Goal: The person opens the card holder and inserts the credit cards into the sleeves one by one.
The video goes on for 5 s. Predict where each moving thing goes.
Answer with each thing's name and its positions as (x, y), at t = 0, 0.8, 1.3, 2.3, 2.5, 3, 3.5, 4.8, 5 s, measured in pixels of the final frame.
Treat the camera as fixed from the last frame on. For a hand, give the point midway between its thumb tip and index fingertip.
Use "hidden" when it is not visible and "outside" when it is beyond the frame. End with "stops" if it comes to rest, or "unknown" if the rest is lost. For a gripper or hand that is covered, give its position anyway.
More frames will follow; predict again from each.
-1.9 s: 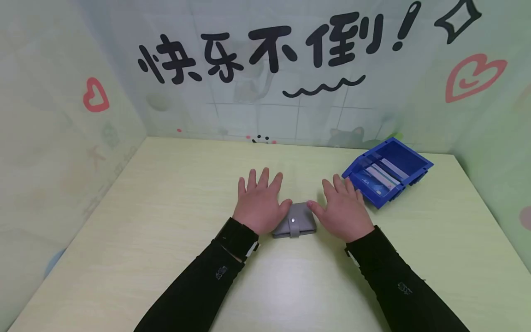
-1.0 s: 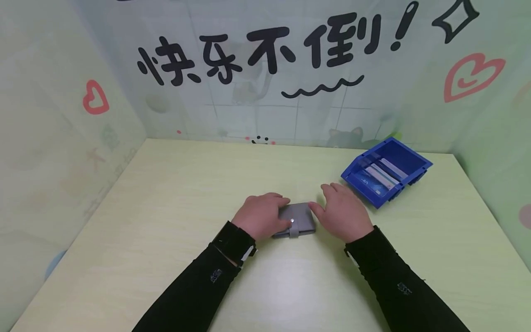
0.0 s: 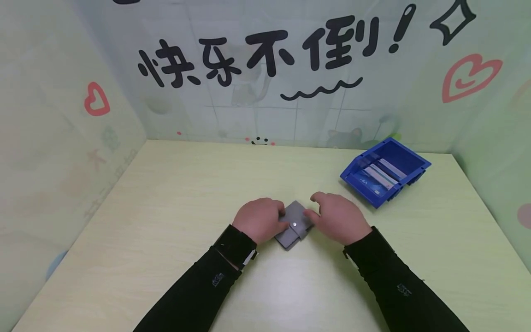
left hand: (280, 220) (290, 220) (292, 220) (292, 222) (292, 222) (291, 221) (296, 230) (300, 231) (293, 226)
right hand: (304, 206) (299, 226) (297, 228) (294, 227) (295, 228) (306, 226) (314, 227) stops

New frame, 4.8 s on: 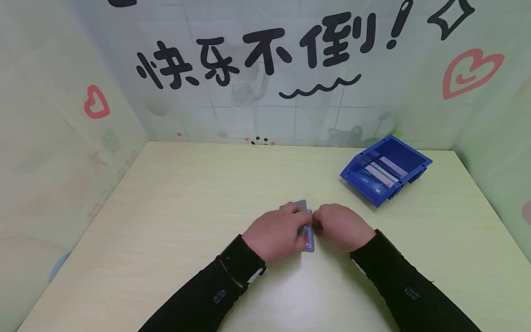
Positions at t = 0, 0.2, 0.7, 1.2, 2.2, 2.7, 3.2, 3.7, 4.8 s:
gray card holder: (300, 227) (299, 228) (288, 227) (284, 226) stops
left hand: (300, 230) (293, 225) (273, 207) (270, 218) (294, 228) (296, 218) (291, 216) (286, 216) (267, 206)

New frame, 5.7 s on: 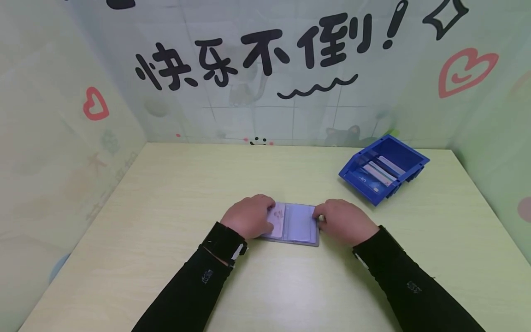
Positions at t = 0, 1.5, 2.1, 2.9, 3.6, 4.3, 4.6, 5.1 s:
blue credit card: (366, 183) hidden hidden hidden (359, 170) (356, 172) (337, 179) (300, 196)
left hand: (268, 213) (268, 214) (270, 214) (269, 215) (269, 215) (270, 215) (273, 203) (285, 187)
right hand: (312, 219) (361, 174) (359, 180) (358, 180) (354, 178) (353, 168) (335, 171) (303, 188)

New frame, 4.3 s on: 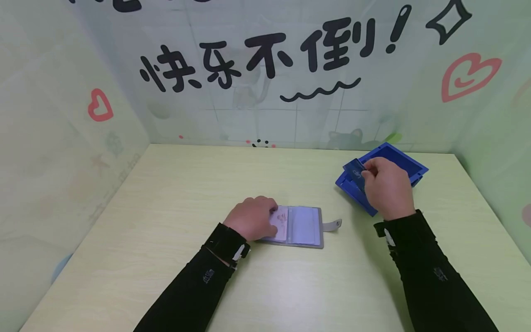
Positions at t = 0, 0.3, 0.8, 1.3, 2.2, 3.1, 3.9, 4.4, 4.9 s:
blue credit card: (358, 175) (339, 181) (303, 198) (286, 208) (280, 220) (286, 223) (293, 223) stops
left hand: (271, 217) (275, 205) (287, 189) (278, 190) (275, 203) (279, 205) (282, 207) stops
right hand: (355, 171) (338, 174) (305, 190) (297, 206) (303, 217) (304, 216) (307, 212) stops

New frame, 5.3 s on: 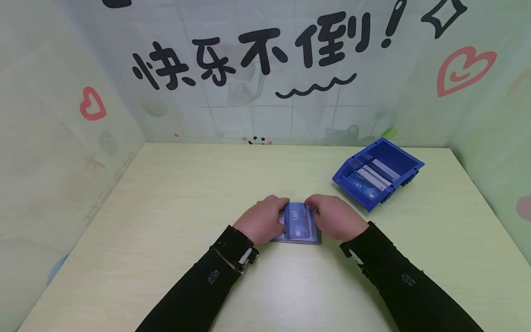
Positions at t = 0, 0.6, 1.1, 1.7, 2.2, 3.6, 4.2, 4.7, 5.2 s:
blue credit card: (297, 221) (298, 221) (297, 220) (297, 221) (290, 219) (274, 218) stops
left hand: (283, 210) (284, 211) (287, 213) (286, 212) (292, 207) (270, 203) (270, 210) (274, 213) (275, 213)
right hand: (304, 205) (303, 205) (301, 204) (299, 205) (294, 201) (293, 211) (295, 207) (349, 176) (357, 176)

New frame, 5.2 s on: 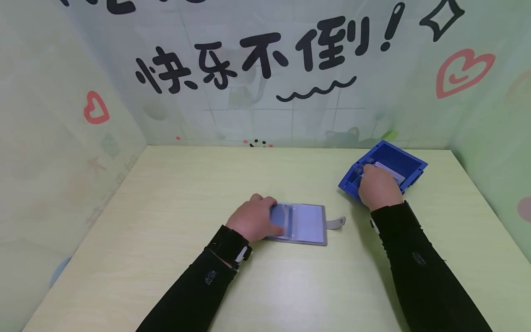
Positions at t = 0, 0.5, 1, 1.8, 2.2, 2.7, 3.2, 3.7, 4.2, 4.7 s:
blue credit card: hidden hidden hidden hidden hidden (363, 180) (346, 190) (309, 209) (302, 215) (298, 219)
right hand: (357, 177) (360, 179) (357, 181) (357, 175) (356, 176) (360, 176) (339, 177) (307, 197) (301, 202) (297, 207)

